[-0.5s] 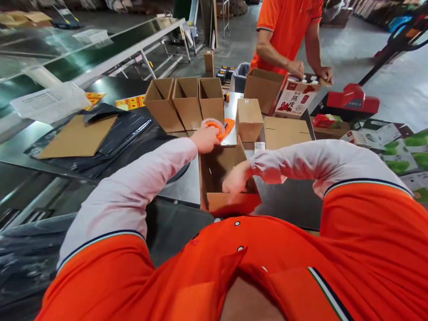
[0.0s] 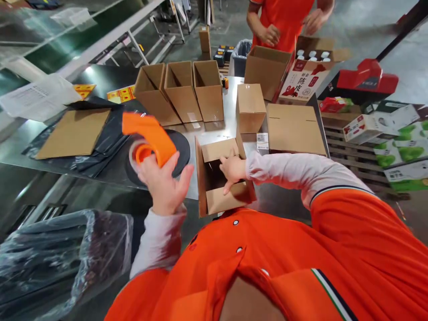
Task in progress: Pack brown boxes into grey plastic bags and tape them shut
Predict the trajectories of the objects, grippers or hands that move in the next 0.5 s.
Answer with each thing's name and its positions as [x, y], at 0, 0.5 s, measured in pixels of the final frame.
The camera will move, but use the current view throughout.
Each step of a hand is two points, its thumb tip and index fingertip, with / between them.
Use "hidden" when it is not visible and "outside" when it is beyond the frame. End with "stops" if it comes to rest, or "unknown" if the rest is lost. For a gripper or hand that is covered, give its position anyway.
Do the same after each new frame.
orange tape dispenser: [147, 143] [187, 155]
brown cardboard box: [223, 176] [219, 163]
left hand: [193, 163]/[182, 155] [205, 169]/[203, 168]
right hand: [221, 193]/[221, 167] [204, 174]/[217, 172]

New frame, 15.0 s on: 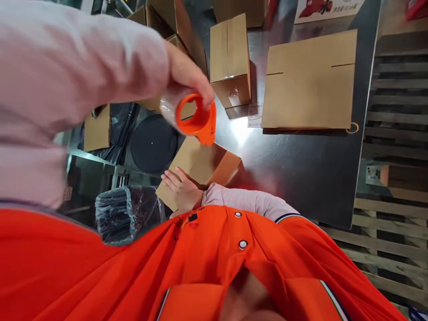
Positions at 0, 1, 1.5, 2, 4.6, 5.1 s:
orange tape dispenser: [191, 113] [155, 203] [174, 202] [173, 193] [115, 176] [125, 188]
brown cardboard box: hidden hidden [199, 166] [194, 163] [170, 170] [153, 161]
left hand: [203, 106]/[197, 105] [151, 214]/[167, 190] [178, 221]/[181, 208] [187, 197]/[183, 189] [141, 182]/[124, 176] unknown

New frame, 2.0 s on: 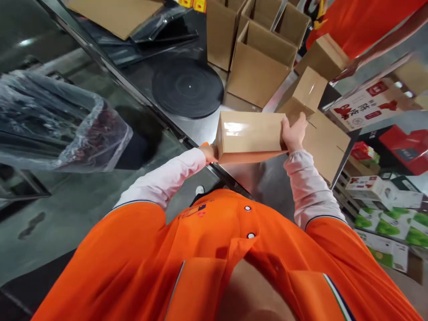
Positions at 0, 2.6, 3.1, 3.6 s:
orange tape dispenser: [205, 147] [196, 89] [160, 104] [136, 115]
brown cardboard box: [253, 136] [234, 126] [253, 111] [254, 78]
left hand: [220, 159]/[215, 149] [207, 115]/[196, 97] unknown
right hand: [285, 113]/[289, 112] [263, 143]/[256, 148] [242, 115]/[246, 112] [243, 97]/[244, 95]

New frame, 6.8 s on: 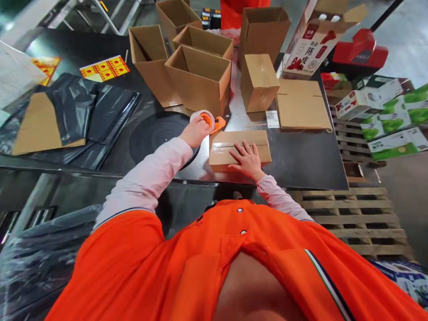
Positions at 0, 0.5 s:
orange tape dispenser: [208, 123] [192, 161]
left hand: [206, 130]/[211, 129] [204, 170]/[201, 162]

